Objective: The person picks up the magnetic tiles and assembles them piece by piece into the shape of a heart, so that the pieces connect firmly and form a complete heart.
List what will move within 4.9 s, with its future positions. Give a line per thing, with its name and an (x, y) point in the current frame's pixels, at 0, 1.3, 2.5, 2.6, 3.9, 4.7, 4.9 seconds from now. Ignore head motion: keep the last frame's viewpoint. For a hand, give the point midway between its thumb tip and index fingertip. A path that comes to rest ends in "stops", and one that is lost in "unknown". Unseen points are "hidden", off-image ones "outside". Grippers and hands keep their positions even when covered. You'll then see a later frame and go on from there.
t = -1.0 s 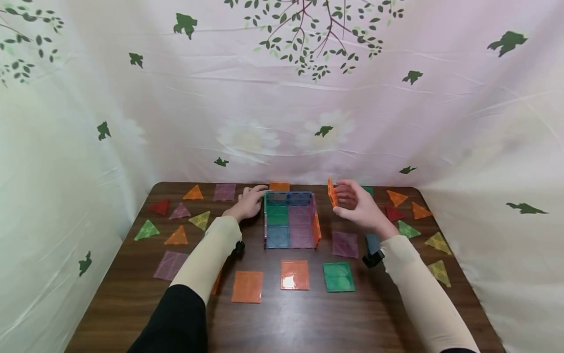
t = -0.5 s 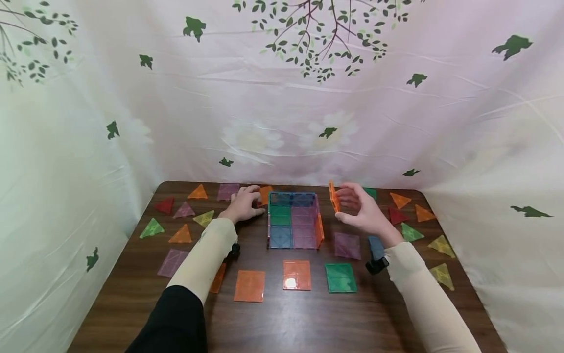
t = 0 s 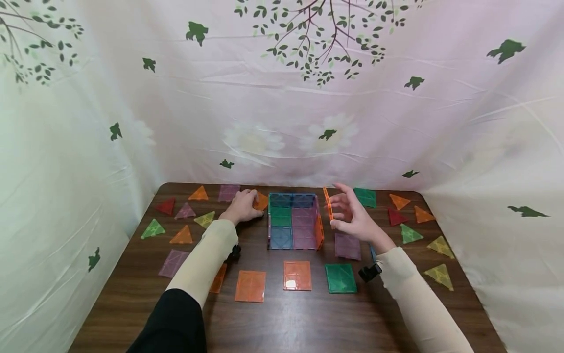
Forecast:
orange square tile: (329, 205) (304, 228) (304, 242) stops
orange square tile: (259, 201) (261, 209) (285, 233) (285, 233) (277, 241) stops
left hand: (263, 210) (264, 207) (293, 236) (293, 236) (243, 195) stops
right hand: (337, 203) (310, 230) (310, 242) (310, 242) (328, 223) (358, 192) (359, 193)

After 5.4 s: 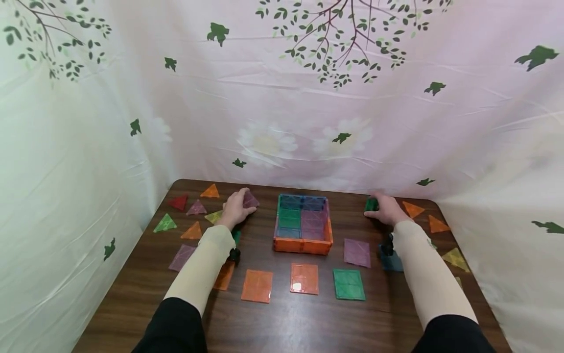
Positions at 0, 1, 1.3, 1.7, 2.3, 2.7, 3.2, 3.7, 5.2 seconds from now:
purple square tile: (249, 200) (255, 199) (260, 201) (277, 200) (293, 206) stops
green square tile: (372, 205) (335, 195) (321, 202) (318, 205) stops
left hand: (255, 199) (260, 197) (267, 200) (287, 199) (304, 203) (305, 203) (289, 199) (255, 204) (235, 246)
right hand: (374, 206) (332, 192) (316, 200) (314, 204) (314, 205) (311, 206) (327, 201) (354, 238) (363, 255)

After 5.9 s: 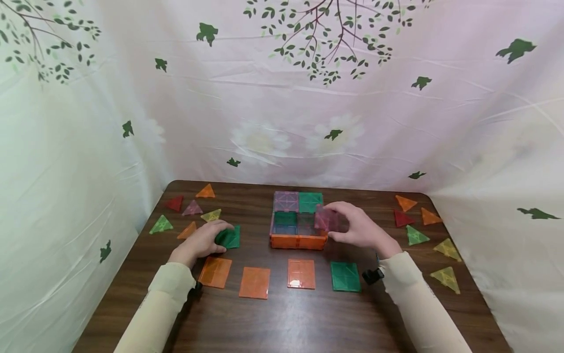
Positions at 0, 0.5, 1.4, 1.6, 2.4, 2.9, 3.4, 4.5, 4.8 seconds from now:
purple square tile: (327, 219) (312, 224) (312, 223) (312, 223) (311, 223) (312, 222) hidden hidden hidden
green square tile: (228, 236) (228, 236) (239, 229) (257, 220) (285, 222) (285, 222) hidden hidden hidden
multicolored magnetic tile box: (298, 220) (298, 220) (298, 220) (298, 220) (298, 220) (298, 219) (287, 214) (252, 199) (251, 199)
left hand: (232, 241) (232, 241) (244, 231) (262, 223) (292, 225) (286, 230) (270, 226) (231, 207) (238, 224)
right hand: (332, 223) (316, 229) (316, 225) (316, 225) (316, 226) (319, 226) (307, 221) (273, 208) (287, 216)

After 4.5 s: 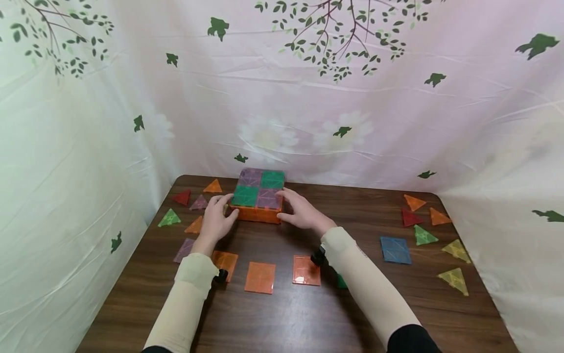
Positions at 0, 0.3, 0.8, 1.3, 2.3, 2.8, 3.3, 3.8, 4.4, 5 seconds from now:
green triangle tile: (424, 235) (424, 235) (424, 235) (424, 235) (418, 232) (420, 234) (420, 235) (421, 239) (410, 228) (339, 237)
yellow triangle tile: (220, 212) (220, 212) (220, 212) (220, 212) (220, 212) (220, 212) (220, 212) (222, 210) (215, 208) (261, 228)
left hand: (238, 203) (245, 219) (271, 284) (272, 284) (270, 284) (252, 255) (221, 213) (222, 211) (217, 211) (267, 232)
right hand: (281, 205) (294, 212) (312, 254) (307, 278) (415, 229) (425, 234) (427, 238) (430, 241) (411, 232) (349, 237)

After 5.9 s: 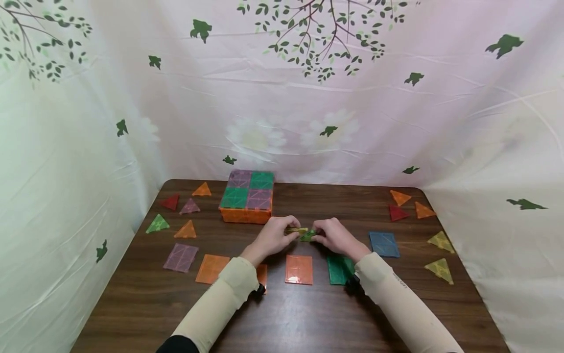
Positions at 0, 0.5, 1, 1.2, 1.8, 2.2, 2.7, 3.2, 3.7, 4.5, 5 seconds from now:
green triangle tile: (308, 235) (306, 237) (306, 237) (305, 237) (305, 237) (305, 238) (306, 237) (305, 238) (304, 237) (307, 227) (301, 208)
yellow triangle tile: (298, 230) (299, 236) (297, 236) (296, 236) (296, 236) (296, 236) (296, 235) (295, 236) (295, 236) (297, 222) (299, 200)
orange triangle tile: (187, 230) (187, 230) (187, 230) (187, 230) (187, 229) (186, 230) (205, 227) (257, 237) (278, 237) (287, 218) (297, 195)
left hand: (304, 234) (301, 233) (245, 221) (200, 217) (186, 233) (187, 234) (209, 229) (262, 241) (279, 239) (272, 236) (268, 237)
right hand: (316, 241) (314, 241) (315, 243) (316, 243) (316, 244) (316, 244) (315, 244) (315, 244) (315, 243) (314, 236) (309, 223)

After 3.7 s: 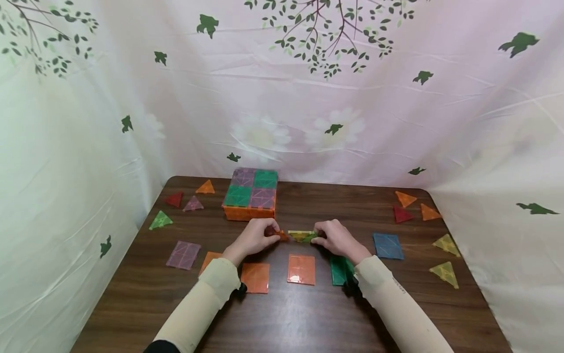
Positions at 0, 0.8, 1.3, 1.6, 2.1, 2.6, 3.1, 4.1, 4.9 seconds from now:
green triangle tile: (308, 236) (311, 226) (305, 207) (316, 202) stops
yellow triangle tile: (299, 235) (301, 221) (303, 199) (315, 193) stops
orange triangle tile: (282, 235) (291, 217) (301, 193) (315, 188) stops
left hand: (283, 238) (276, 234) (272, 236) (270, 239) (267, 241) (267, 242) (268, 241) (240, 248) (198, 210)
right hand: (319, 243) (319, 235) (313, 222) (320, 216) (322, 215) (322, 216) (320, 215) (382, 213) (405, 220)

